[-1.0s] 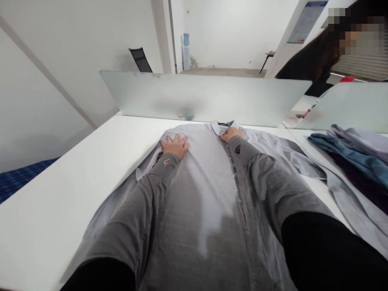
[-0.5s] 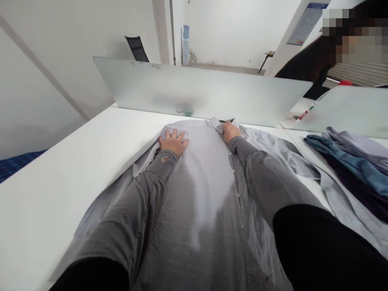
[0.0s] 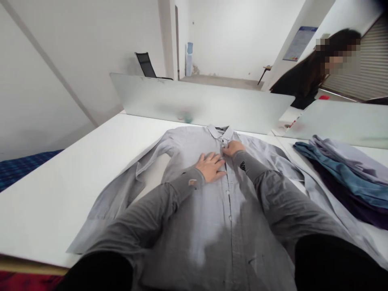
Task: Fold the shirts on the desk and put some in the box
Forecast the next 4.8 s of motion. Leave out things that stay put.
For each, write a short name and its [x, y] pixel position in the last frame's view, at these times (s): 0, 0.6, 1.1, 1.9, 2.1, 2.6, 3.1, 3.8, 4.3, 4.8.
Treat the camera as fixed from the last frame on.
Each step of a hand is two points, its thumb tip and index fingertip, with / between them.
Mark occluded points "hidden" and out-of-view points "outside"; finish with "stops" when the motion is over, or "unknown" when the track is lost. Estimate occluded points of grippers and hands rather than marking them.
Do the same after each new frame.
left hand: [223, 170]/[223, 160] [230, 170]/[227, 158] [229, 170]/[226, 158] [229, 180]/[227, 168] [228, 180]/[227, 168] [224, 175]/[226, 160] [232, 189]/[236, 170] [246, 243]/[248, 218] [246, 240]/[249, 218] [248, 242]/[251, 217]
right hand: [225, 149]/[228, 149] [229, 146]/[232, 142] [223, 138]/[224, 142] [235, 171]/[237, 176] [231, 169]/[234, 176] [235, 186]/[230, 180] [244, 187]/[237, 177] [335, 225]/[348, 228] unknown

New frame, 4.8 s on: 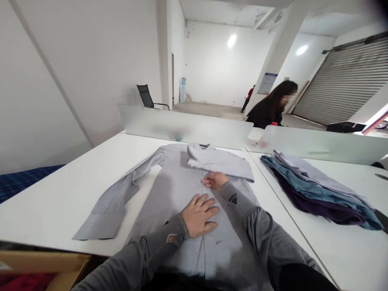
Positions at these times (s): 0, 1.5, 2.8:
left hand: [217, 226]/[221, 209] [191, 122]/[191, 123] [182, 166]/[181, 160]
right hand: [213, 164]/[213, 168] [233, 165]/[230, 163] [226, 181]/[223, 173]

